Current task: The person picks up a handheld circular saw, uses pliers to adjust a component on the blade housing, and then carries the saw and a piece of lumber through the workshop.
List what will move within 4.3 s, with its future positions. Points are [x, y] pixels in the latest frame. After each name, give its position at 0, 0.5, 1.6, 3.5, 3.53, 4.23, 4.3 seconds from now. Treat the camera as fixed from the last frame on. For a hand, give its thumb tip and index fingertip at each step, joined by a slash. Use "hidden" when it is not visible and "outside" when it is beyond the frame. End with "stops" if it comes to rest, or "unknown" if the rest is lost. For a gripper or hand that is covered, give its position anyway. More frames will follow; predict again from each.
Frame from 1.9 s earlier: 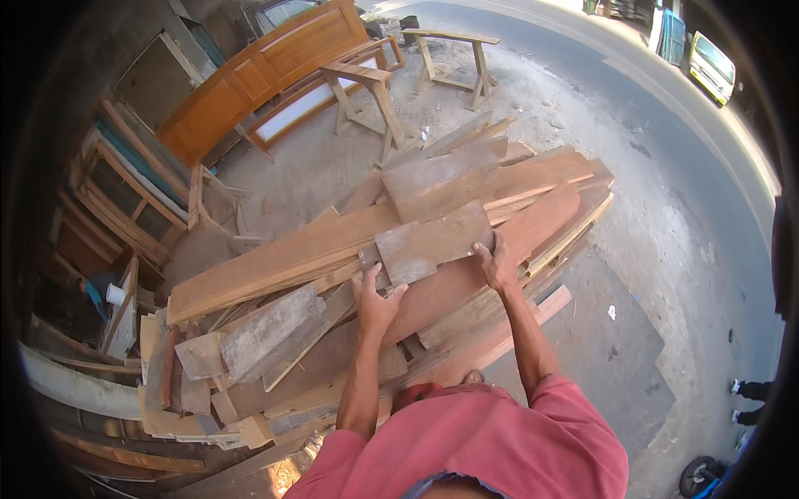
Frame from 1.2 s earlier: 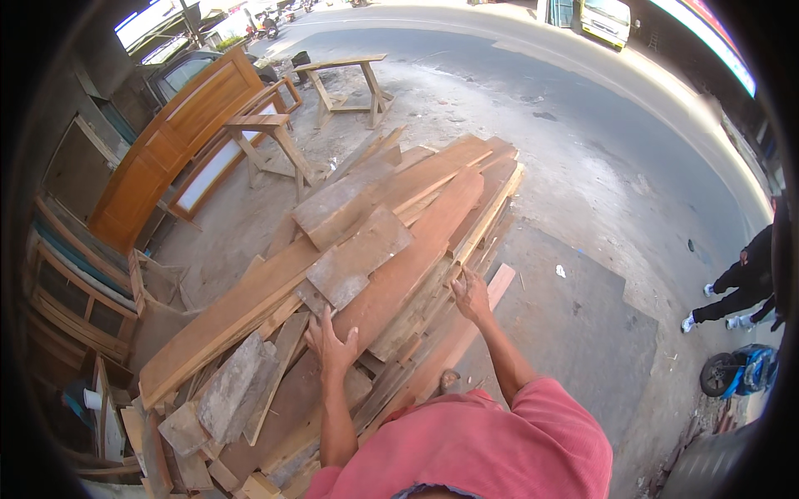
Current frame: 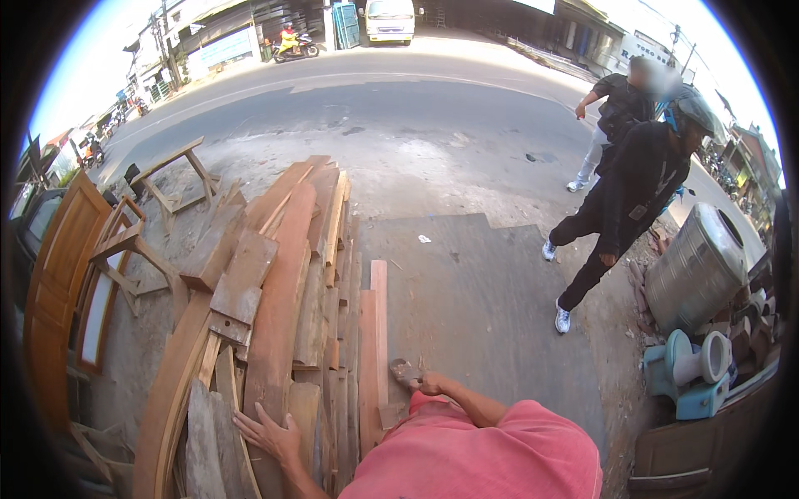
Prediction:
left hand: [285, 420]/[253, 404] [275, 414]/[245, 408] [274, 417]/[257, 411] [464, 467]/[461, 471] [468, 472]/[466, 475] [466, 463]/[465, 465] [462, 467]/[463, 466]
right hand: [417, 387]/[420, 385] [356, 297]/[360, 281] [282, 283]/[238, 281] [435, 357]/[440, 351] [430, 361]/[436, 355] [426, 386]/[429, 380] [433, 376]/[434, 371]

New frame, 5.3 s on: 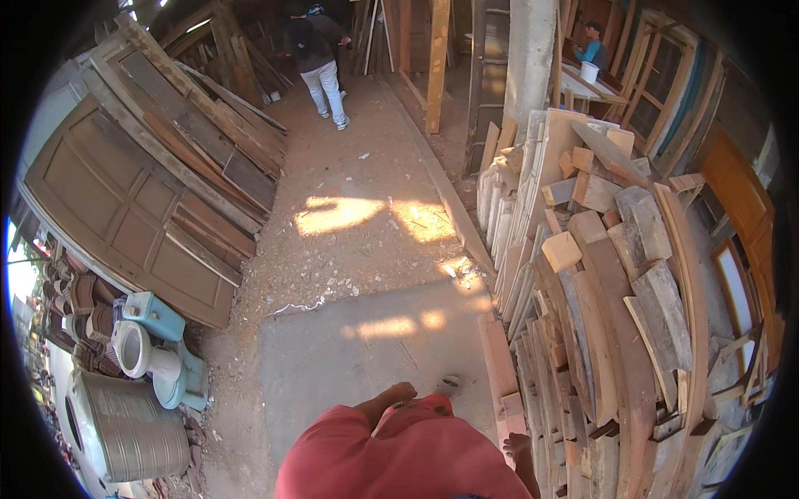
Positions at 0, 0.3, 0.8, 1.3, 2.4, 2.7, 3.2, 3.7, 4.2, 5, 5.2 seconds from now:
left hand: [410, 400]/[410, 398] [398, 418]/[395, 413] [373, 337]/[374, 344] [368, 296]/[369, 299] [322, 135]/[330, 140] [339, 117]/[339, 119] [341, 100]/[342, 98] [324, 139]/[321, 143] [318, 119]/[317, 123] [311, 120]/[311, 125] [307, 118]/[305, 123]
right hand: [512, 433]/[512, 438] [497, 421]/[498, 426] [476, 323]/[475, 326] [439, 274]/[443, 279] [316, 138]/[320, 138] [332, 116]/[337, 121] [338, 92]/[338, 101] [329, 87]/[330, 94] [363, 111]/[365, 113] [323, 90]/[323, 91] [325, 95]/[325, 95]

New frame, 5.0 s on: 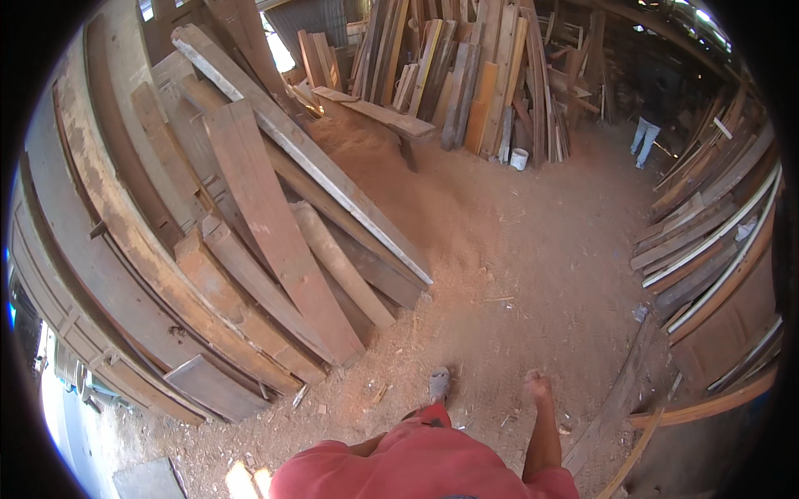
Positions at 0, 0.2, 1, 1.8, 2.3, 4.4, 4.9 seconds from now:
left hand: [392, 441]/[386, 439] [417, 404]/[410, 399] [457, 307]/[451, 313] [493, 242]/[488, 245] [490, 192]/[486, 193] [447, 141]/[447, 144] [430, 127]/[428, 130]
right hand: [527, 376]/[525, 377] [519, 386]/[520, 382] [540, 327]/[541, 326] [549, 232]/[549, 235] [546, 224]/[551, 231] [473, 125]/[476, 128] [457, 127]/[460, 129]

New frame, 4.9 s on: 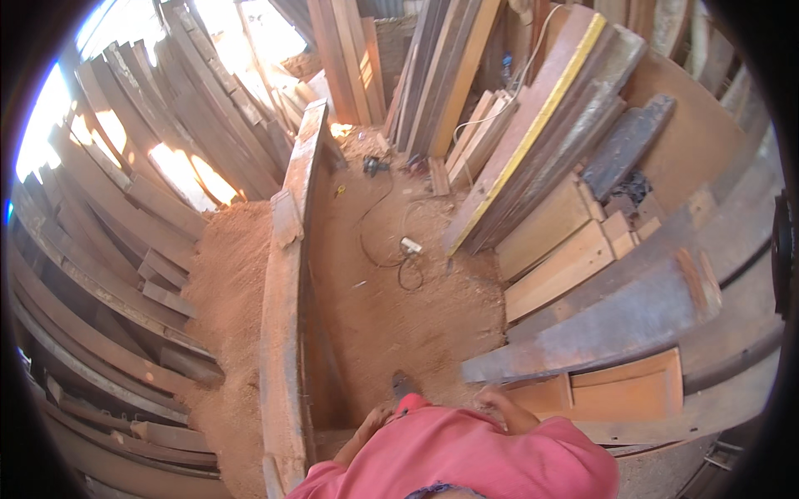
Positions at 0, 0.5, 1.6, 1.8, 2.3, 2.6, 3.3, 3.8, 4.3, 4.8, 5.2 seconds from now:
short notched brown board: [287, 217] [287, 217] [287, 217] [286, 218] [285, 219] [294, 187] [342, 123] [371, 125] [380, 142] [386, 157] [391, 160]
left hand: [394, 413]/[393, 408] [359, 348]/[359, 350] [308, 248]/[281, 249] [307, 231]/[280, 231] [303, 232]/[278, 229] [304, 184]/[292, 196] [341, 115]/[352, 120] [332, 122]/[332, 125] [301, 169]/[292, 169] [315, 158]/[311, 163] [320, 161]/[314, 159]
right hand: [474, 397]/[477, 400] [466, 361]/[468, 365] [423, 256]/[425, 259] [419, 248]/[421, 252] [402, 225]/[406, 230] [387, 175]/[388, 179] [349, 119]/[352, 112] [370, 116]/[375, 116] [378, 130]/[383, 132] [383, 141]/[387, 144] [389, 141]/[394, 145]

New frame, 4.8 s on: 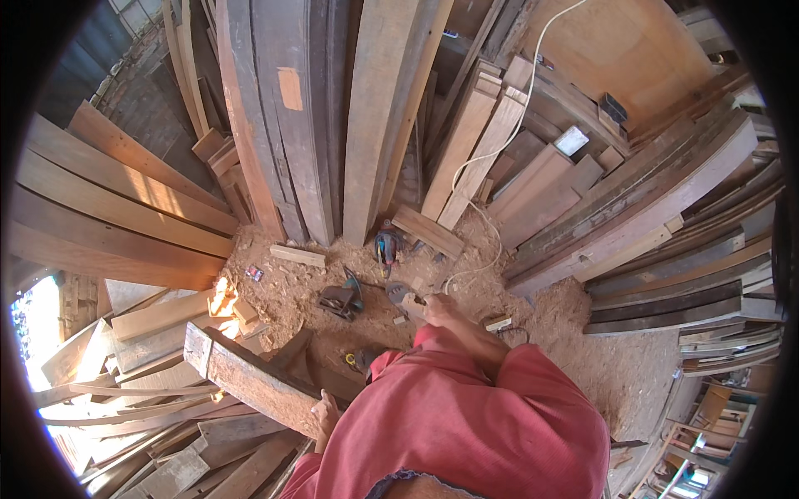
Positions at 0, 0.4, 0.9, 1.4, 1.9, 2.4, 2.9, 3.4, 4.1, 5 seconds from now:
short notched brown board: [416, 306] [416, 297] [367, 251] [318, 237] [318, 237] [318, 237] [318, 237] [324, 236] [283, 233] [241, 217]
left hand: [320, 398]/[321, 403] [337, 395]/[325, 401] [335, 387]/[321, 410] unknown
right hand: [425, 310]/[426, 304] [424, 298]/[425, 291] [364, 249]/[364, 243] [329, 227]/[330, 217] [412, 297]/[417, 292] [373, 303]/[380, 300] [369, 255]/[372, 239] [339, 232]/[343, 214] [268, 224]/[273, 218] [313, 264]/[315, 259]

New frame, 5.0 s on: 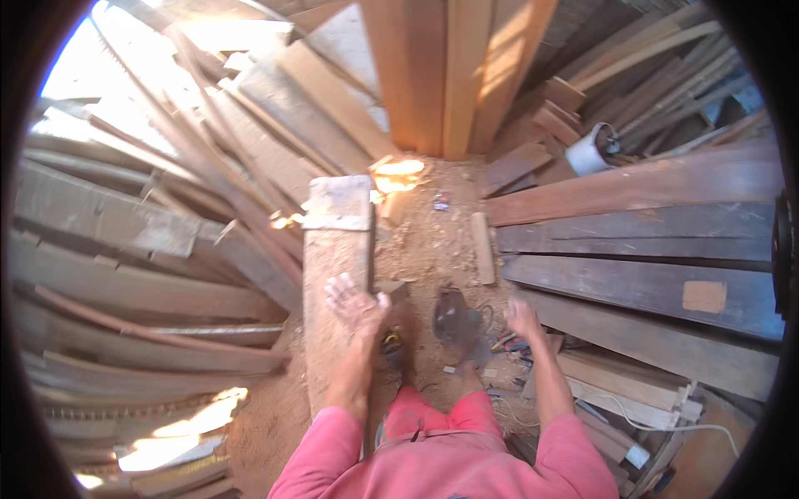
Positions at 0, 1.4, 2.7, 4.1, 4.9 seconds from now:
left hand: [380, 295]/[341, 275] [256, 232]/[238, 212] [217, 261]/[193, 253] [385, 386]/[364, 360] [413, 419]/[420, 411]
right hand: [507, 312]/[511, 307] [360, 308]/[367, 262] [364, 305]/[369, 260] [455, 451]/[460, 447] [392, 472]/[393, 469]

